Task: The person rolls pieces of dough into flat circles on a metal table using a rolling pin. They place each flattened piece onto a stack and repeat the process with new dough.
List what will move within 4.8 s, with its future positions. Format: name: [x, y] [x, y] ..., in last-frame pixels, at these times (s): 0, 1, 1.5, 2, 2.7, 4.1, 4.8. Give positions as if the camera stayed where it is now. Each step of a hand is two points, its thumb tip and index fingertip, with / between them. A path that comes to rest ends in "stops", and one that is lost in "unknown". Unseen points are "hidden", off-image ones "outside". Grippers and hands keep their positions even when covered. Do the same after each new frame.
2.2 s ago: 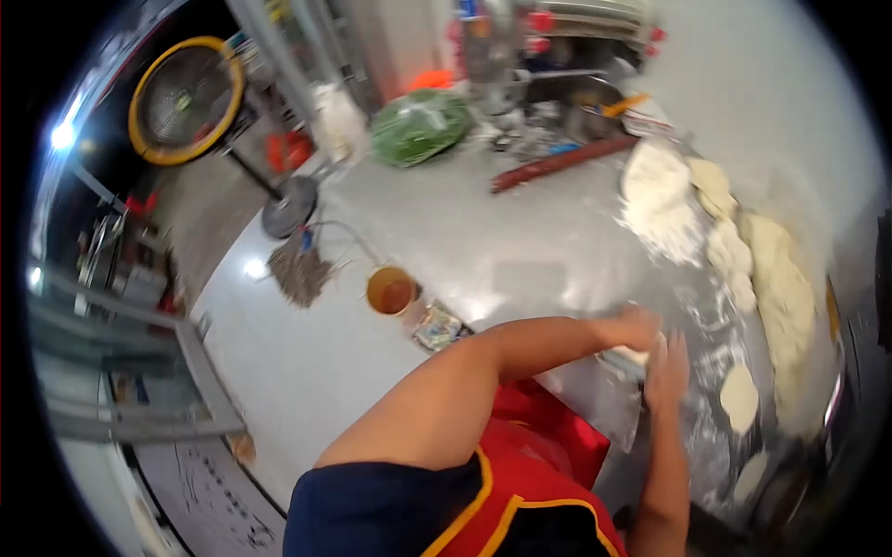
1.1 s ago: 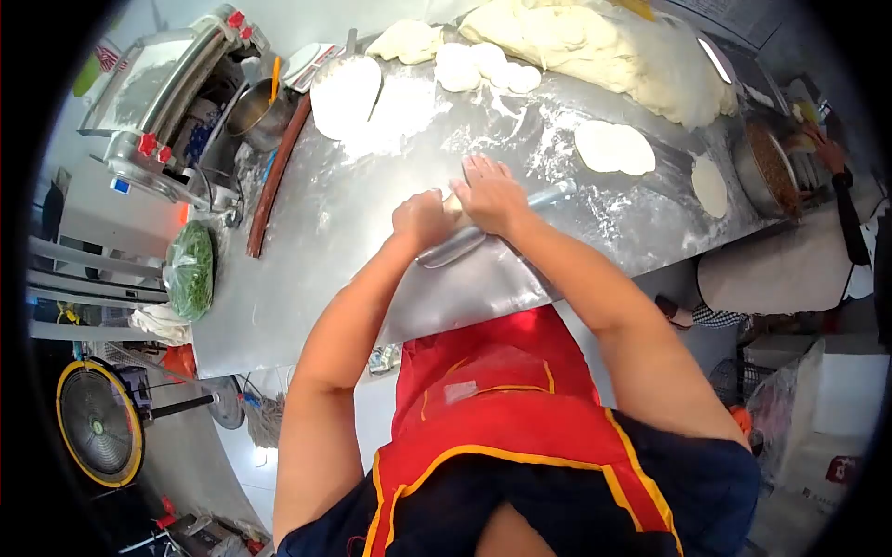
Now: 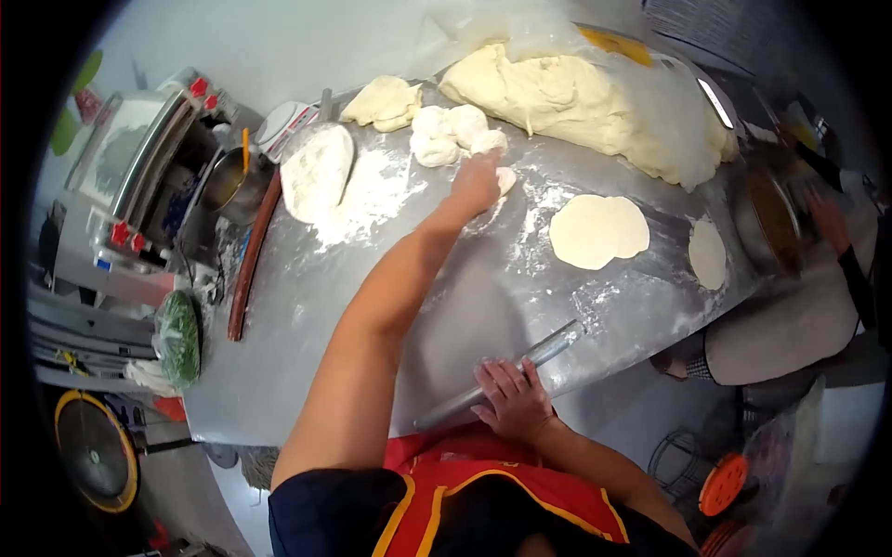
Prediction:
metal rolling pin: [499, 376] [473, 388] [527, 380] [440, 352] [426, 319] [475, 369] hidden
small piece of dough: [500, 181] [451, 297] [436, 306] [425, 345] [418, 316] [436, 337] [448, 315]
left hand: [501, 175]/[503, 157] [462, 298]/[448, 264] [431, 312]/[431, 296] [393, 357]/[369, 327] [390, 322]/[364, 291] [419, 327]/[413, 320] [436, 290]/[435, 282]
right hand: [477, 408]/[480, 373] [474, 395]/[479, 363] [514, 371]/[502, 351] [472, 328]/[476, 294] [459, 311]/[465, 272] [463, 347]/[469, 313] [431, 273]/[434, 243]

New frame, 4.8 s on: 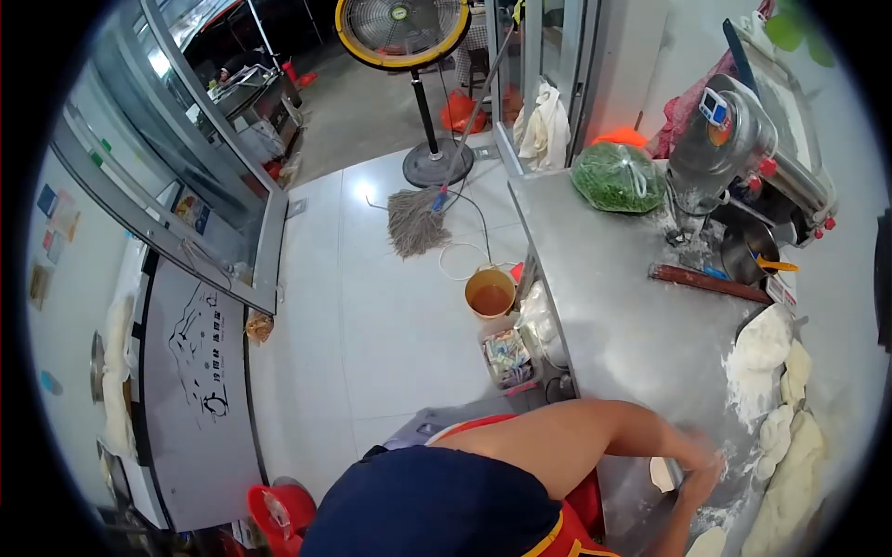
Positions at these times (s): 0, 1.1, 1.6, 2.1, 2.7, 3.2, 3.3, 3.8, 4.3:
metal rolling pin: hidden [664, 484] [665, 488] [665, 495] [651, 520] stops
small piece of dough: [663, 473] [666, 449] [666, 444] [659, 448] [704, 539] stops
small piece of dough: hidden hidden hidden [777, 482] [776, 475] [768, 476] [763, 480] [714, 481] [714, 477]
left hand: [687, 464]/[689, 461] [686, 449]/[686, 437] [687, 446]/[690, 430] [677, 457]/[681, 441] [765, 470]/[778, 463] [758, 475]/[763, 471] [751, 480]/[754, 476] [698, 478]/[704, 473] [703, 481]/[721, 470]
right hand: [704, 462]/[717, 456] [677, 470]/[696, 464] [681, 465]/[698, 462] [677, 471]/[700, 469] [631, 512]/[659, 505] stops

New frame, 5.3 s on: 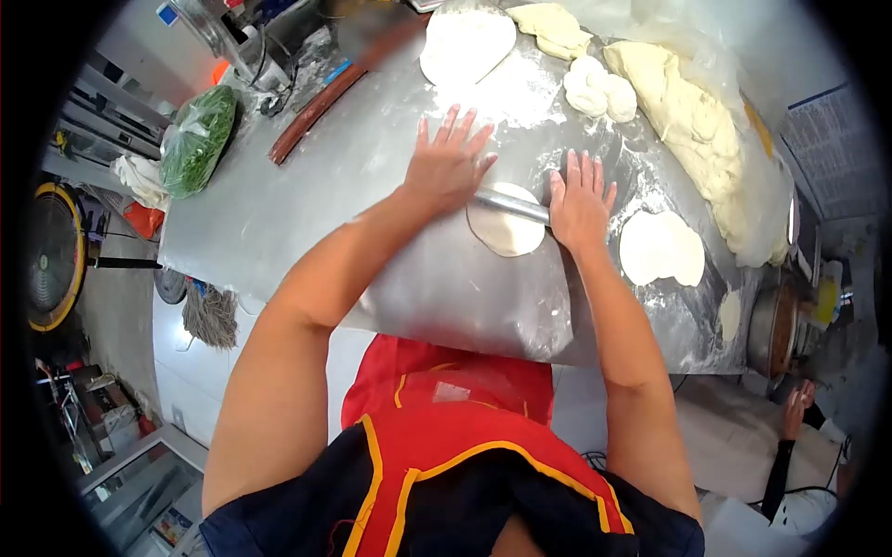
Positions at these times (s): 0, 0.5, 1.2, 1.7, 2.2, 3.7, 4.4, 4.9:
metal rolling pin: [516, 206] [513, 213] [539, 305] [525, 252] [522, 246] [512, 257] [520, 315] [530, 314]
small piece of dough: [506, 219] [506, 218] [497, 234] [495, 247] [493, 245] [474, 241] [458, 250] [471, 260]
left hand: [489, 158]/[487, 125] [481, 195]/[474, 152] [489, 207]/[486, 189] [507, 221]/[500, 201] [506, 222]/[496, 209] [495, 228]/[482, 211] [455, 231]/[449, 221] [495, 248]/[492, 234]
right hand: [557, 178]/[579, 157] [543, 219]/[566, 189] [563, 316]/[564, 295] [525, 205]/[536, 190] [518, 206]/[533, 186] [506, 214]/[524, 188] [512, 302]/[529, 267] [511, 326]/[532, 288]

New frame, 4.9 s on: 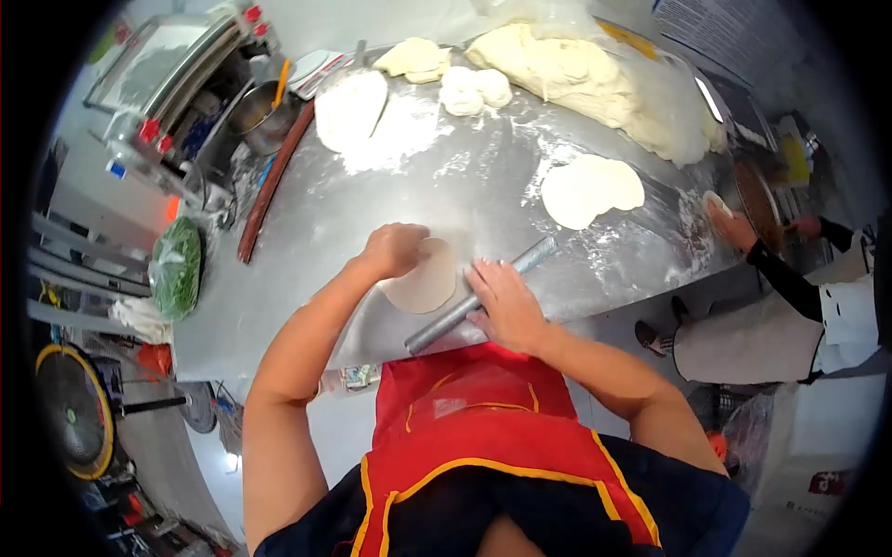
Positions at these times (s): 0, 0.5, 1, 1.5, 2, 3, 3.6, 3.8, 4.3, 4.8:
metal rolling pin: [482, 294] [491, 290] [492, 290] [486, 295] [482, 300] [438, 254] [425, 202] [437, 240] [471, 264] [486, 294]
small piece of dough: [420, 274] [566, 195] stops
small piece of dough: [460, 100] [471, 85] [448, 113] [414, 222] [410, 218] [403, 252] [400, 213] [398, 236] [426, 237] [426, 213]
left hand: [433, 255]/[427, 246] [481, 107]/[472, 90] [449, 118]/[441, 109] [409, 235]/[410, 215] [450, 206]/[444, 178] [397, 252]/[372, 225] [387, 184]/[362, 159] [400, 260]/[374, 227] [412, 228]/[389, 210] [407, 195]/[402, 186]
right hand: [472, 311]/[471, 271] [477, 322]/[480, 283] [476, 322]/[480, 283] [475, 323]/[479, 284] [473, 325]/[474, 281] [448, 235]/[451, 205] [430, 174]/[439, 143] [447, 245]/[450, 207] [486, 272]/[477, 262] [498, 304]/[501, 285]

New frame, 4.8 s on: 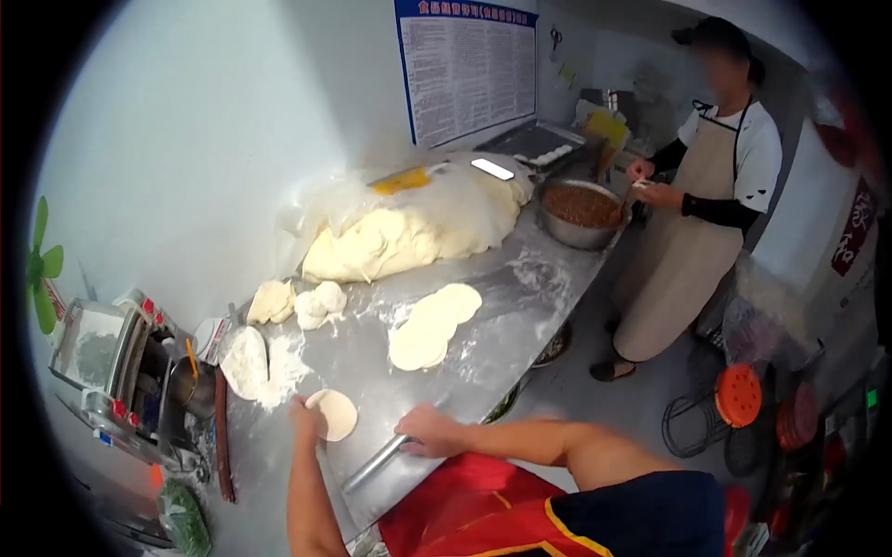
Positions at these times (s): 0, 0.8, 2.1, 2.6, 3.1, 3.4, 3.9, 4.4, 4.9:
metal rolling pin: [393, 447] [384, 458] [369, 431] [363, 430] [364, 433] [390, 460] stops
small piece of dough: [330, 415] [353, 439] [348, 445] [344, 444] [346, 457] [342, 467] [344, 470] [341, 476] [339, 469]
left hand: [315, 409]/[308, 404] [339, 433]/[331, 435] [344, 436]/[336, 434] [337, 428]/[334, 433] [336, 435]/[331, 436] [321, 454]/[323, 458] [324, 455]/[328, 459] [324, 461]/[327, 462] [335, 449]/[330, 445]
right hand: [406, 449]/[400, 435] [381, 437]/[383, 416] [333, 414]/[332, 395] [328, 415]/[328, 398] [322, 416]/[320, 397] [375, 456]/[364, 431] [378, 456]/[363, 434] [378, 461]/[364, 435] [385, 469]/[365, 441]

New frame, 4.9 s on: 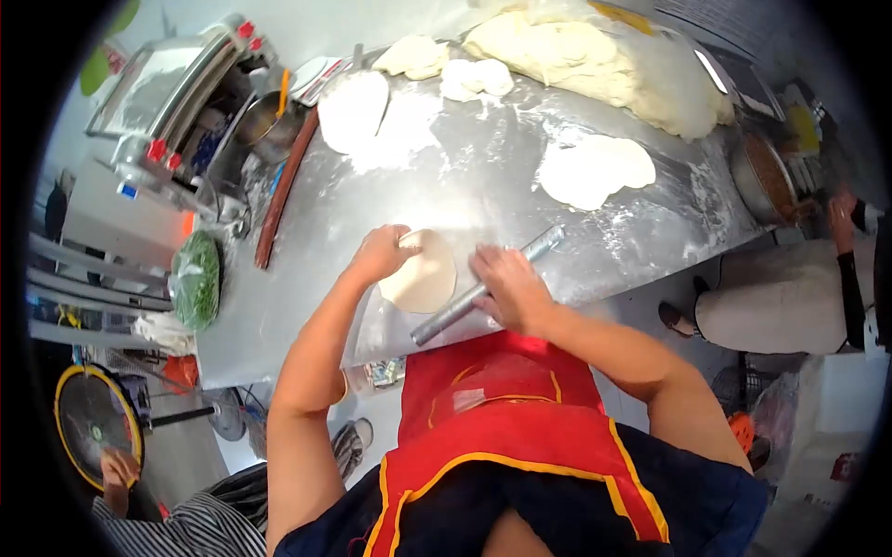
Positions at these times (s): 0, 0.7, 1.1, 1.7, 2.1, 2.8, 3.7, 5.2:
metal rolling pin: [489, 285] [514, 274] [511, 276] [497, 286] [489, 292] [490, 296] [483, 225] [552, 273]
small piece of dough: [417, 272] [598, 174] [619, 167] [619, 167] [619, 167] [619, 167] hidden hidden
small piece of dough: hidden [464, 84] [466, 79] [429, 126] [469, 204] [492, 209] [477, 225] [563, 172]
left hand: [426, 247]/[420, 240] [600, 185]/[589, 148] [506, 83]/[486, 67] [428, 117]/[416, 110] [468, 208]/[469, 196] [515, 206]/[503, 177] [453, 216]/[431, 189] [564, 156]/[552, 140]
right hand: [477, 300]/[473, 256] [486, 314]/[485, 275] [485, 311]/[486, 271] [483, 312]/[488, 275] [485, 315]/[486, 277] [487, 315]/[486, 278] [505, 198]/[511, 170] [558, 281]/[565, 248]

